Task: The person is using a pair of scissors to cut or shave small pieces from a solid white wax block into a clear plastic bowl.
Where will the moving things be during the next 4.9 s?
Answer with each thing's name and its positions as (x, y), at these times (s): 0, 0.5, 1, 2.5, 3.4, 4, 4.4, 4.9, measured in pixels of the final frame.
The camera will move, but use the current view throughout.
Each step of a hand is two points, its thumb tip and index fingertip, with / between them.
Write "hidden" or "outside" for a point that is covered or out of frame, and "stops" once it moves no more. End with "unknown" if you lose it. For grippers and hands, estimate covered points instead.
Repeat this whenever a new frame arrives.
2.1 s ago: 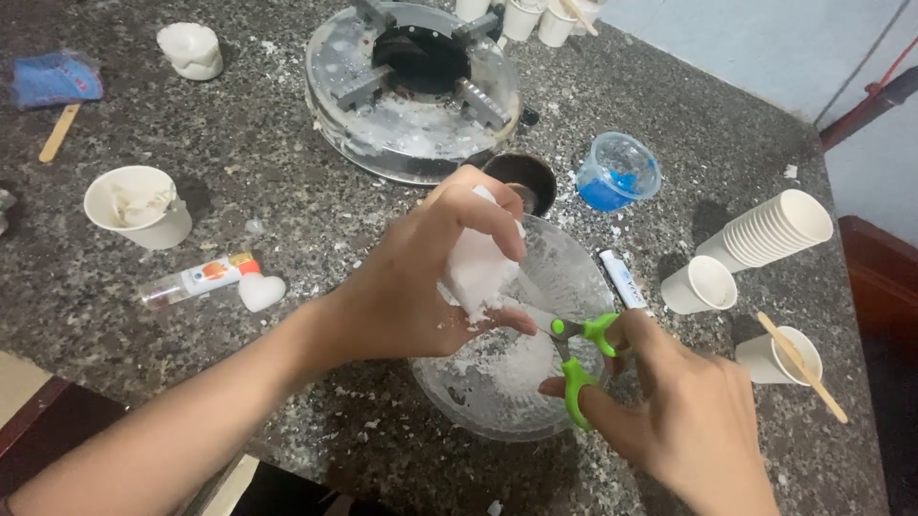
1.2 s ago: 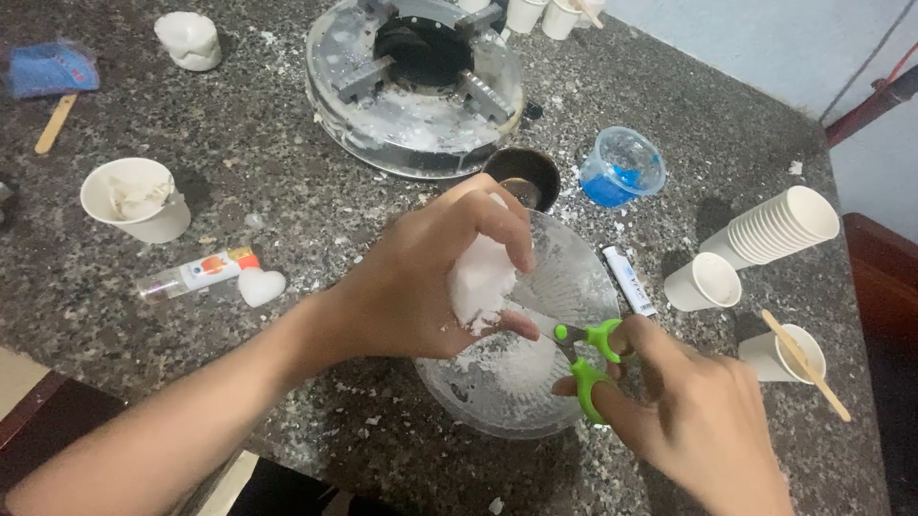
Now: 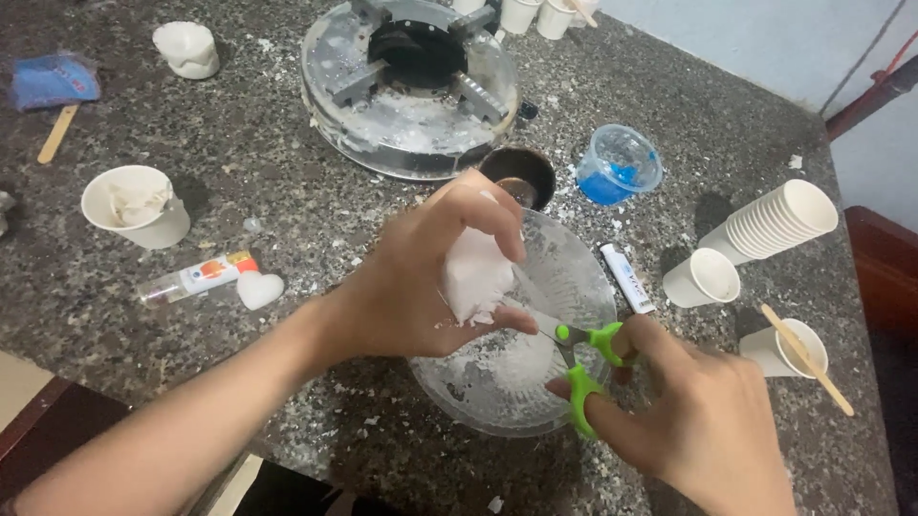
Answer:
white wax block: (476, 272) (474, 271) (473, 274) (486, 239) (493, 250) (480, 261) (475, 259) (472, 263)
green-handled scissors: (569, 335) (572, 334) (574, 335) (602, 306) (583, 323) stops
left hand: (532, 341)/(518, 249) (529, 335)/(514, 242) (532, 337)/(511, 246) (518, 296)/(502, 183) (543, 333)/(522, 210) (533, 316)/(516, 220) (534, 309)/(509, 220) (532, 322)/(511, 222)
right hand: (561, 393)/(619, 355) (570, 396)/(624, 364) (576, 394)/(621, 372) (592, 359)/(651, 342) (569, 375)/(635, 339) (574, 376)/(622, 345) (600, 374)/(631, 355) (602, 377)/(630, 361)

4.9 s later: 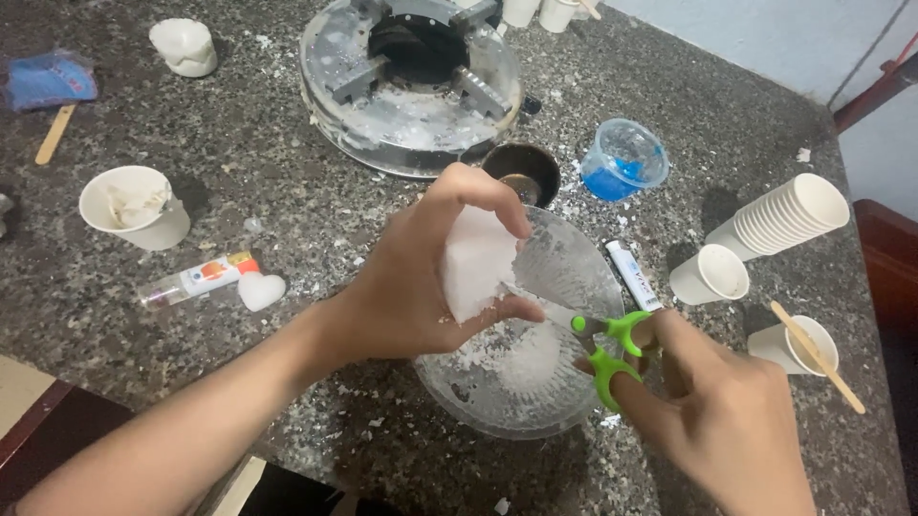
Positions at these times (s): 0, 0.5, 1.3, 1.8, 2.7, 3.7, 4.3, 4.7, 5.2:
white wax block: (478, 262) (480, 268) (497, 246) (498, 255) (478, 263) (499, 222) (520, 239) (510, 232) (499, 229)
green-handled scissors: (585, 325) (588, 328) (590, 324) (585, 325) (571, 326) (589, 322) (573, 325) (552, 325) (553, 322)
left hand: (539, 322)/(517, 221) (543, 319)/(522, 229) (550, 339)/(530, 200) (546, 331)/(536, 218) (537, 320)/(520, 244) (546, 346)/(529, 170) (563, 314)/(537, 207) (550, 300)/(517, 213) (537, 297)/(507, 203)
right hand: (609, 376)/(638, 360) (613, 374)/(636, 362) (585, 381)/(637, 341) (582, 377)/(630, 337) (590, 379)/(630, 352) (580, 371)/(636, 333) (577, 376)/(619, 345) (559, 373)/(610, 355) (568, 367)/(610, 352)

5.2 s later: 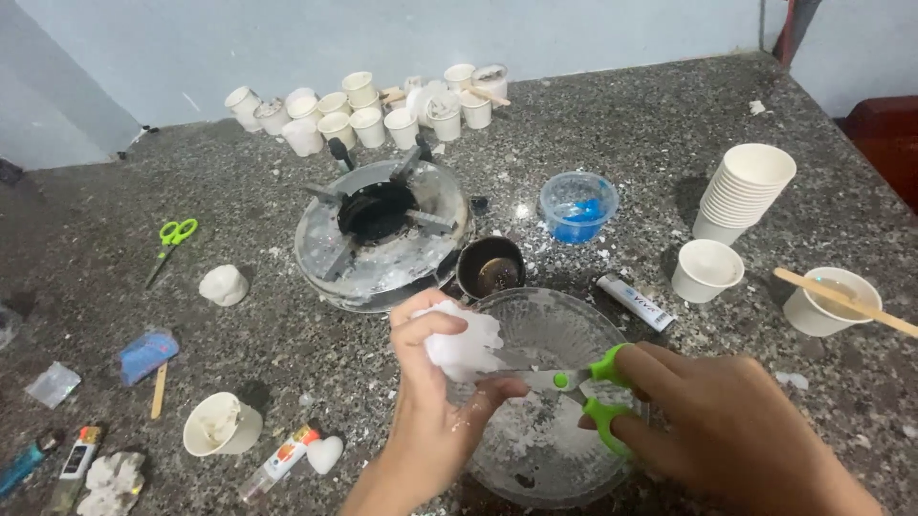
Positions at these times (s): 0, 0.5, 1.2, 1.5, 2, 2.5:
white wax block: (460, 341) (461, 349) (462, 352) (453, 351) (458, 350) (449, 359)
green-handled scissors: (568, 381) (571, 386) (566, 402) (570, 402) (558, 408) (555, 404)
left hand: (520, 379)/(455, 322) (520, 381)/(453, 325) (513, 385)/(452, 338) (521, 404)/(430, 330) (526, 396)/(440, 335) (520, 389)/(431, 340)
right hand: (600, 418)/(630, 389) (608, 421)/(628, 391) (618, 428)/(635, 407) (601, 445)/(628, 401) (591, 459)/(622, 420) (610, 434)/(625, 417)

